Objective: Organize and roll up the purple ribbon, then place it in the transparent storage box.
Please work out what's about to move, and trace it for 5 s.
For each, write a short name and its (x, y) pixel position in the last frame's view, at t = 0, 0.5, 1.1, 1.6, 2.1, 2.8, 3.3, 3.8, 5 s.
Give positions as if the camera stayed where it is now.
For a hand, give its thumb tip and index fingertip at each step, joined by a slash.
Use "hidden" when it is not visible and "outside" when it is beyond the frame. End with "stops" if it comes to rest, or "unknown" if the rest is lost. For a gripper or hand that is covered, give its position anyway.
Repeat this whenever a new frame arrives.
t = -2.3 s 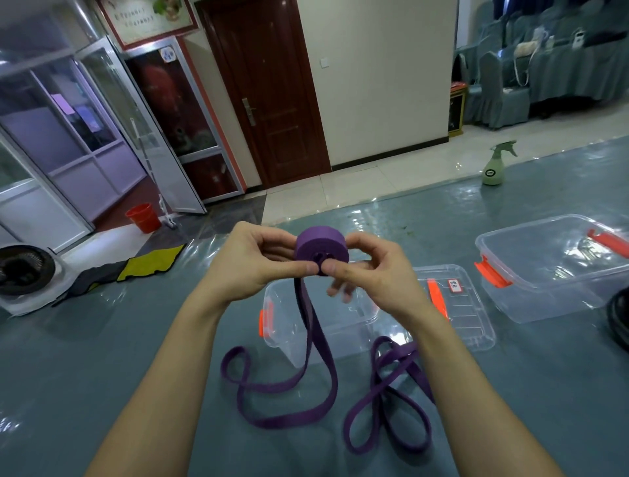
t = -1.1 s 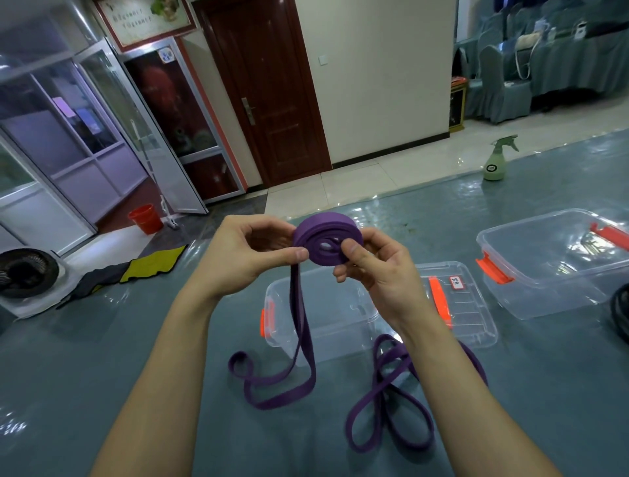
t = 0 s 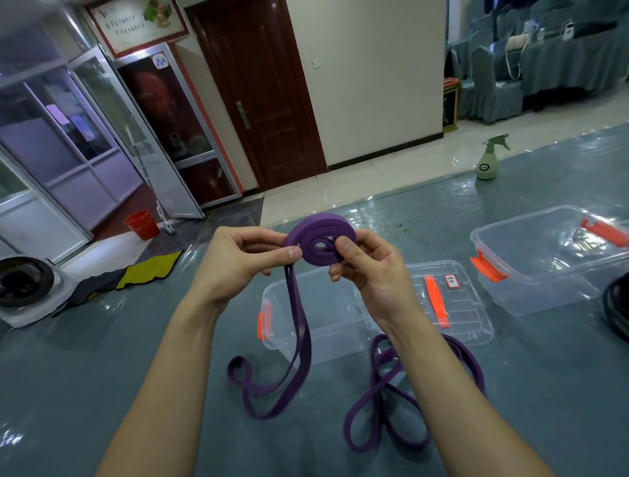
purple ribbon: (318, 248) (315, 253) (309, 297) (313, 253) (233, 343) (88, 240) (119, 240) (146, 235) (183, 305)
left hand: (298, 250)/(293, 239) (302, 250)/(302, 226) (306, 303)/(305, 286) (301, 271)/(300, 245) (234, 350)/(232, 328) (85, 250)/(84, 227) (107, 249)/(112, 224) (122, 241)/(141, 219) (157, 324)/(176, 294)
right hand: (340, 242)/(335, 238) (331, 248)/(329, 241) (315, 303)/(317, 268) (326, 256)/(327, 248) (235, 342)/(238, 318) (69, 223)/(89, 198) (106, 242)/(120, 218) (140, 233)/(154, 215) (183, 314)/(195, 304)

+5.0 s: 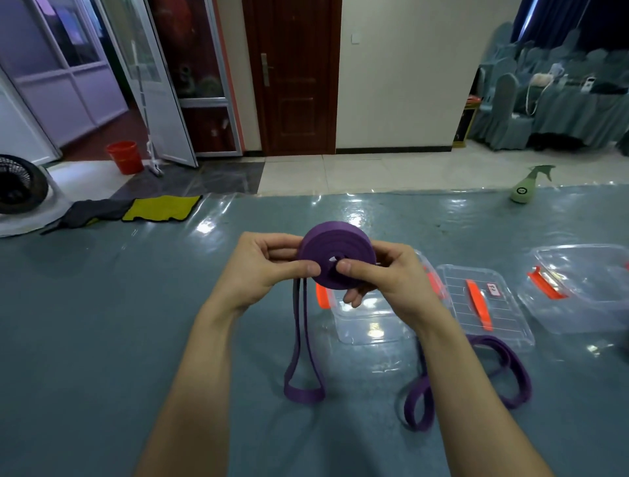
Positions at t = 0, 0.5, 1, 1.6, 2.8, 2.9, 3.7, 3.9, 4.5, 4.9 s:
purple ribbon: (334, 258) (305, 297) (331, 255) (311, 290) (307, 290) (311, 286) (309, 291) (314, 288) (334, 268) (357, 276)
left hand: (320, 272)/(318, 244) (307, 301)/(306, 283) (307, 273)/(309, 249) (309, 295)/(306, 275) (302, 296)/(296, 278) (303, 293)/(302, 273) (307, 293)/(301, 271) (313, 288)/(309, 259) (298, 251)/(292, 246) (324, 262)/(311, 245)
right hand: (335, 268)/(337, 259) (303, 314)/(308, 292) (347, 268)/(342, 256) (314, 307)/(318, 295) (306, 302)/(312, 289) (312, 294)/(317, 285) (309, 305)/(316, 290) (319, 299)/(323, 287) (342, 275)/(339, 274) (367, 283)/(360, 283)

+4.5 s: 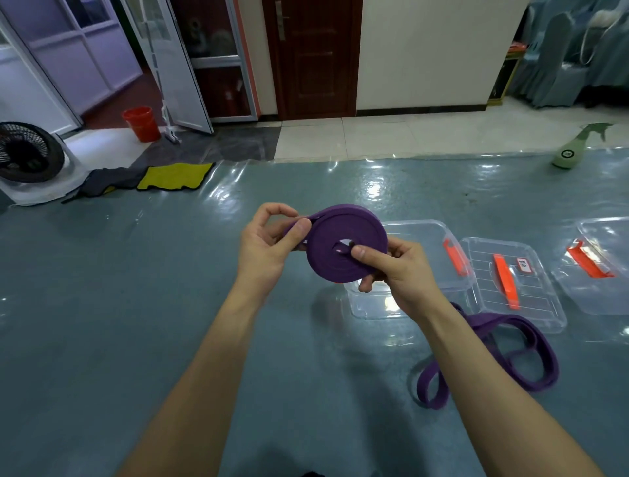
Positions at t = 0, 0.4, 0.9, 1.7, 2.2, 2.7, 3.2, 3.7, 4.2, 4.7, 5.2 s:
purple ribbon: (346, 243) (367, 253) (400, 256) (391, 256) (375, 284) (371, 294) (379, 296) (379, 294) (381, 287) (393, 285) (391, 286)
left hand: (306, 223)/(299, 218) (334, 236)/(320, 218) (390, 261)/(377, 237) (391, 251)/(381, 240) (378, 285)/(366, 275) (374, 295)/(364, 284) (376, 294)/(362, 281) (374, 295)/(358, 280) (378, 289)/(370, 277) (400, 280)/(418, 271) (397, 283)/(418, 279)
right hand: (354, 251)/(351, 249) (381, 260)/(375, 259) (427, 257)/(411, 259) (402, 273)/(419, 243) (392, 300)/(400, 267) (387, 301)/(392, 283) (401, 271)/(404, 271) (405, 279)/(407, 283) (489, 292)/(477, 284) (442, 362)/(454, 315) (442, 363)/(455, 313)

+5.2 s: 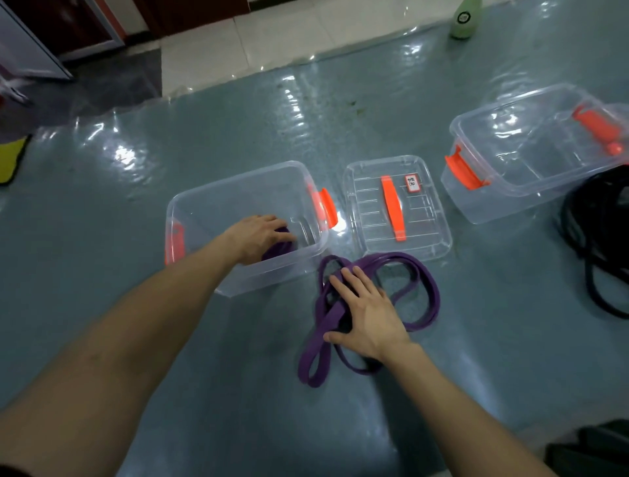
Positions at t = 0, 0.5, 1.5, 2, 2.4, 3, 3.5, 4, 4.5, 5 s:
purple ribbon: (366, 310) (360, 301) (248, 359) (232, 365) (204, 364) (208, 375) (30, 429) hidden hidden hidden
left hand: (275, 246)/(300, 233) (275, 211)/(273, 206) (187, 421)/(155, 387) (230, 400)/(231, 379) (124, 411)/(138, 415) (219, 384)/(214, 369) outside unknown
right hand: (321, 333)/(334, 269) (372, 297)/(381, 274) (319, 363)/(325, 332) (307, 406)/(310, 363) (291, 419)/(303, 353) (289, 374)/(292, 356) (17, 259)/outside unknown

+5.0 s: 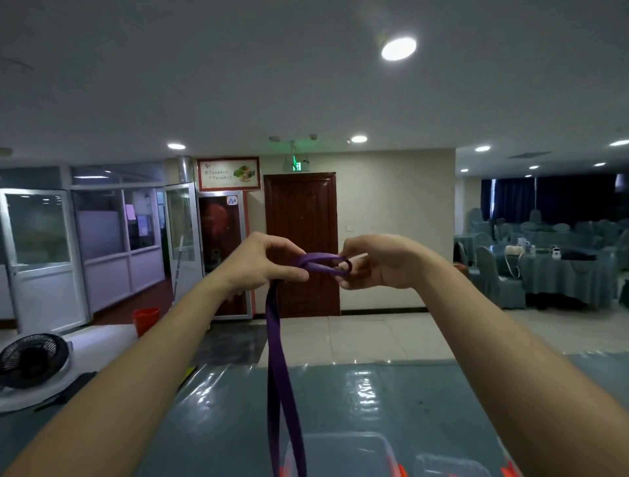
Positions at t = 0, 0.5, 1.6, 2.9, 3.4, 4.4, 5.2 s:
purple ribbon: (278, 339) (306, 317) (300, 415) outside (316, 463) (323, 452) (324, 434)
left hand: (310, 276)/(310, 258) (314, 254)/(307, 239) (319, 360)/(320, 343) (327, 441)/(331, 421) (331, 425)/(332, 408) (335, 435)/(336, 410) (327, 443)/(331, 416)
right hand: (342, 259)/(340, 266) (342, 219)/(330, 218) (335, 335)/(326, 337) (348, 428)/(347, 413) (338, 428)/(334, 421) (339, 431)/(340, 416) (343, 431)/(342, 419)

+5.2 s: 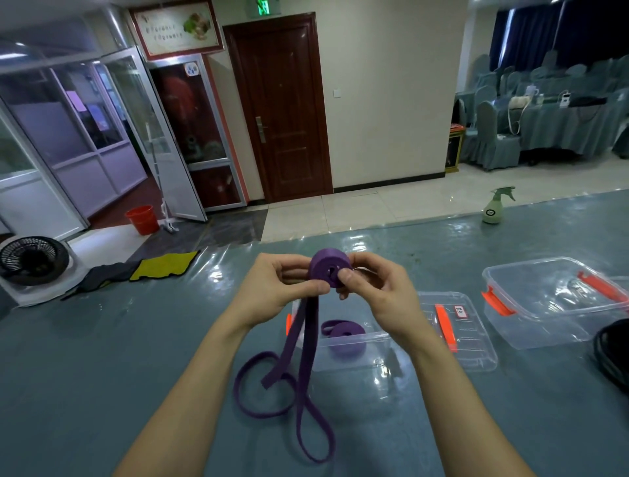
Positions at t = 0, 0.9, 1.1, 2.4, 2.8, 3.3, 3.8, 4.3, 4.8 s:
purple ribbon: (322, 280) (324, 314) (317, 334) (322, 321) (319, 313) (312, 331) (315, 313) (310, 321) (312, 322)
left hand: (326, 287)/(327, 264) (327, 320)/(324, 298) (324, 341)/(320, 326) (316, 340)/(318, 309) (315, 324)/(313, 304) (320, 341)/(310, 324) (312, 328)/(309, 306) (306, 337)/(304, 318) (304, 338)/(301, 317)
right hand: (341, 275)/(339, 266) (330, 316)/(333, 302) (320, 344)/(324, 324) (332, 323)/(335, 310) (327, 329)/(329, 295) (310, 344)/(315, 323) (318, 322)/(326, 301) (309, 337)/(315, 317) (314, 339)/(318, 307)

